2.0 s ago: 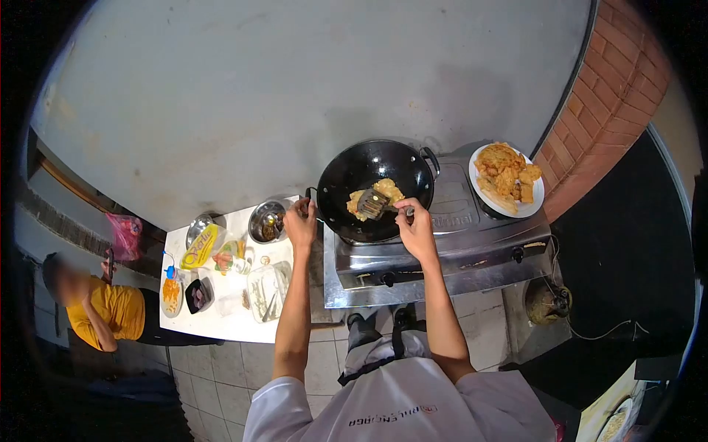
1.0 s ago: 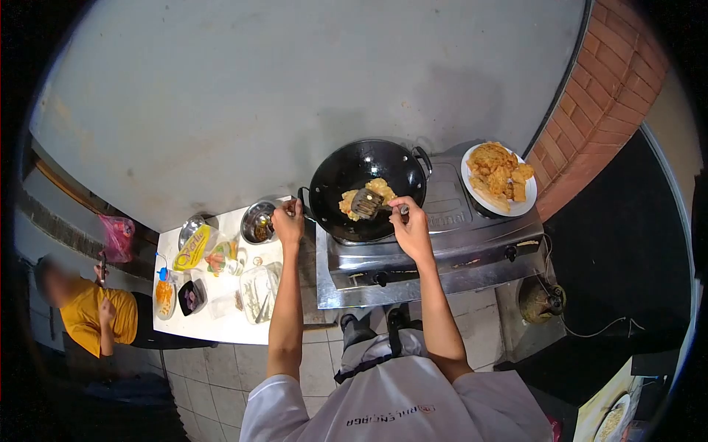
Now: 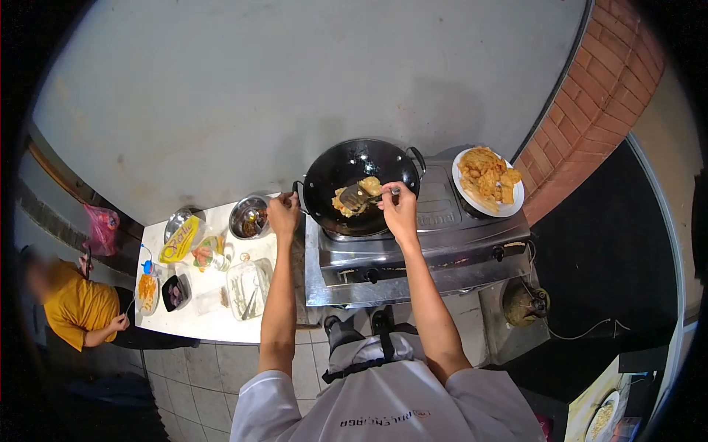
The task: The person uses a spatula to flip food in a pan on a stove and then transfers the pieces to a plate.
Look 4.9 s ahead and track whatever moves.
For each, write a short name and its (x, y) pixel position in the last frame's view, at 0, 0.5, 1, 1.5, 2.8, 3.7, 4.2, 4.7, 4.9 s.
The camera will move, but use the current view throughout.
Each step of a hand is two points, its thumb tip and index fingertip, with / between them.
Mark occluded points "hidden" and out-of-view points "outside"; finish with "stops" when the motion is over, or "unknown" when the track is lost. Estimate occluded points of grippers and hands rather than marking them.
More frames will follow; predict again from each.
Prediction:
slotted metal spatula: (367, 197) (358, 198) (361, 201) (362, 199) (364, 199) (368, 199) (369, 200) (373, 187) (395, 177)
larger golden fritter: (347, 201) (347, 201) (347, 201) (347, 201) (347, 201) (347, 201) (347, 201) (362, 182) (378, 157)
right hand: (384, 191)/(383, 190) (375, 184)/(377, 185) (380, 190)/(384, 192) (383, 188)/(388, 190) (385, 187)/(384, 191) (390, 185)/(392, 189) (391, 186)/(392, 190) (396, 178)/(394, 182) (404, 176)/(405, 176)

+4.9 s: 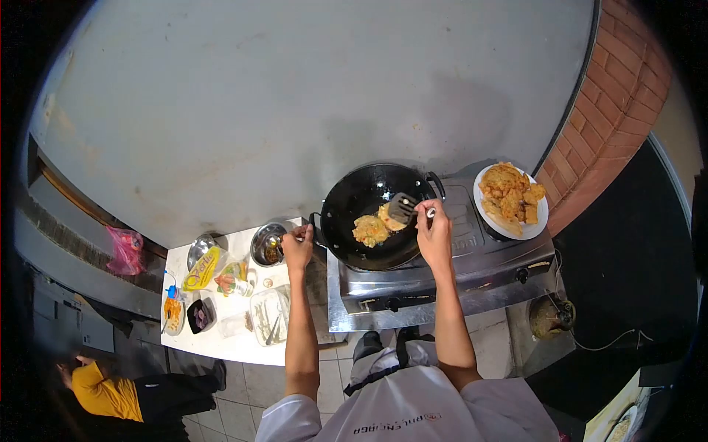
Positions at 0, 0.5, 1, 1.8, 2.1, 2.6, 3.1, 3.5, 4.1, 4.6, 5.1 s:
slotted metal spatula: (412, 210) (408, 206) (408, 209) (411, 212) (417, 207) (423, 205) (427, 202) (430, 203) (435, 199) (420, 203) (413, 207)
smaller golden fritter: (391, 217) (391, 217) (385, 220) (386, 210) (393, 201) (397, 198) (400, 193) (401, 192) (403, 212) (397, 219) (392, 218)
right hand: (420, 208)/(422, 208) (401, 181)/(408, 179) (415, 182)/(416, 187) (440, 183)/(436, 192) (455, 183)/(449, 191) (465, 184)/(457, 191) (472, 186)/(465, 193) (478, 190)/(470, 195) (485, 192)/(477, 194) (445, 190)/(446, 192) (409, 190)/(414, 186)

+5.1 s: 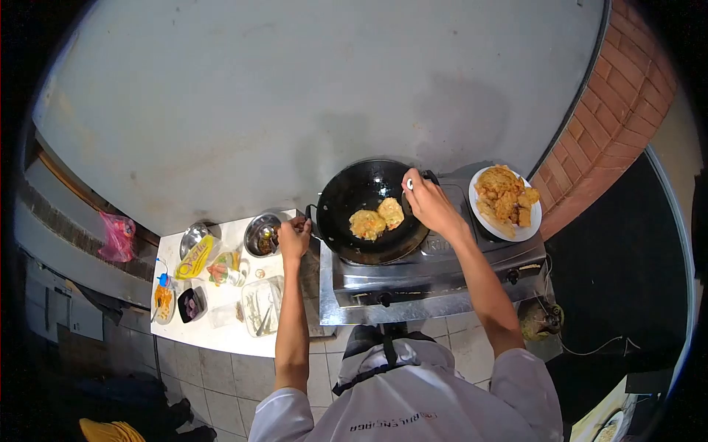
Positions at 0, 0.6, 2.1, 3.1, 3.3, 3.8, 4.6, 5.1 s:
slotted metal spatula: (410, 203) (400, 213) (399, 216) (389, 191) (389, 194) (379, 197) (384, 205) (385, 212)
smaller golden fritter: (389, 213) (363, 215) (358, 205) (324, 193) (331, 203) stops
larger golden fritter: (367, 224) (340, 220) (318, 223) stops
right hand: (408, 187)/(412, 184) (421, 189)/(421, 193) (426, 194)/(426, 197) (421, 169)/(422, 175) (415, 175)/(417, 177) (398, 186)/(400, 184) (405, 190)/(408, 192) (408, 199)/(412, 199)

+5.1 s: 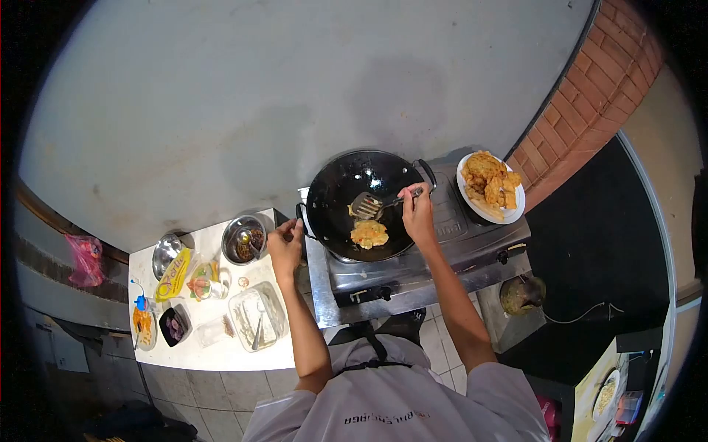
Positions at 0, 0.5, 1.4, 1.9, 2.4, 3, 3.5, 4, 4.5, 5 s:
right hand: (406, 190)/(410, 190) (411, 194)/(414, 194) (398, 188)/(403, 188) (403, 191)/(407, 192) (395, 199)/(400, 208) stops

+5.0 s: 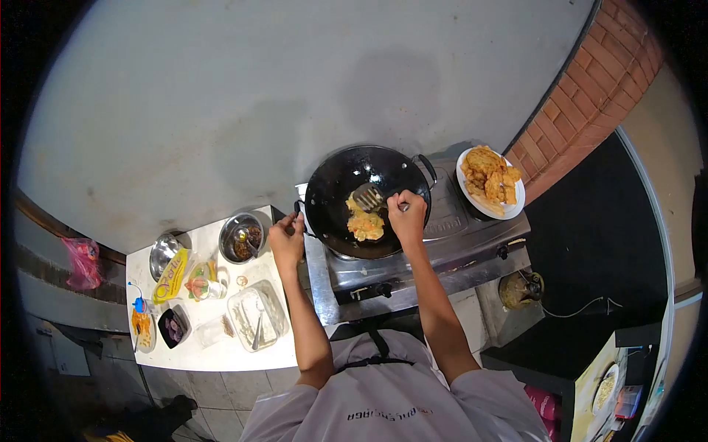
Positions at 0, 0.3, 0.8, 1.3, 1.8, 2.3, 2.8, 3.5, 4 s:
slotted metal spatula: (381, 202) (380, 201) (388, 182) (400, 182) (404, 187) (404, 191) (409, 208) (387, 212) (381, 211)
larger golden fritter: (366, 225) (366, 225) (366, 225) (366, 225) (366, 225) (366, 225) (366, 225) (354, 221) (348, 214)
right hand: (395, 195)/(399, 205) (394, 195)/(399, 205) (402, 193)/(404, 195) (406, 219)/(401, 208) (415, 223)/(409, 215) (414, 215)/(413, 207) (417, 192)/(420, 188) (409, 180)/(409, 181) (410, 192)/(408, 191)

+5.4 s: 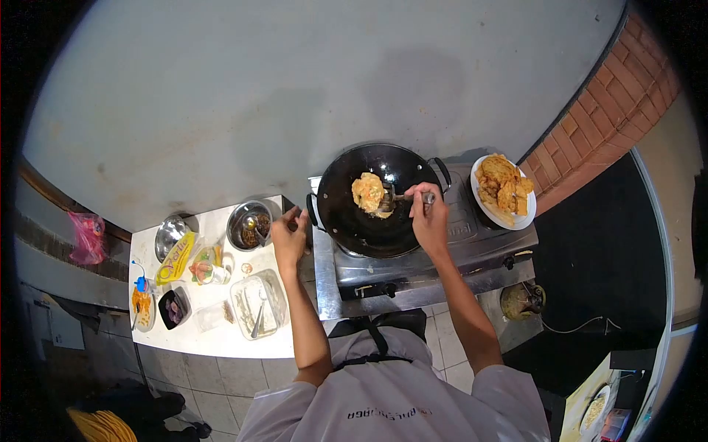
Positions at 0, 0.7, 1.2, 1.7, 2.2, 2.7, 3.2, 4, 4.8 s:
slotted metal spatula: (395, 198) (367, 211) (402, 208) (381, 216) (386, 215) (389, 215) (385, 213) (409, 199) (425, 193)
larger golden fritter: (367, 191) (353, 215) (366, 208) stops
right hand: (416, 193)/(415, 190) (374, 248)/(368, 235) (432, 201)/(431, 202) (411, 205)/(412, 208) (416, 199)/(419, 202) (420, 204)/(420, 207) (419, 204)/(415, 208) (440, 192)/(437, 194) (438, 193)/(439, 191)

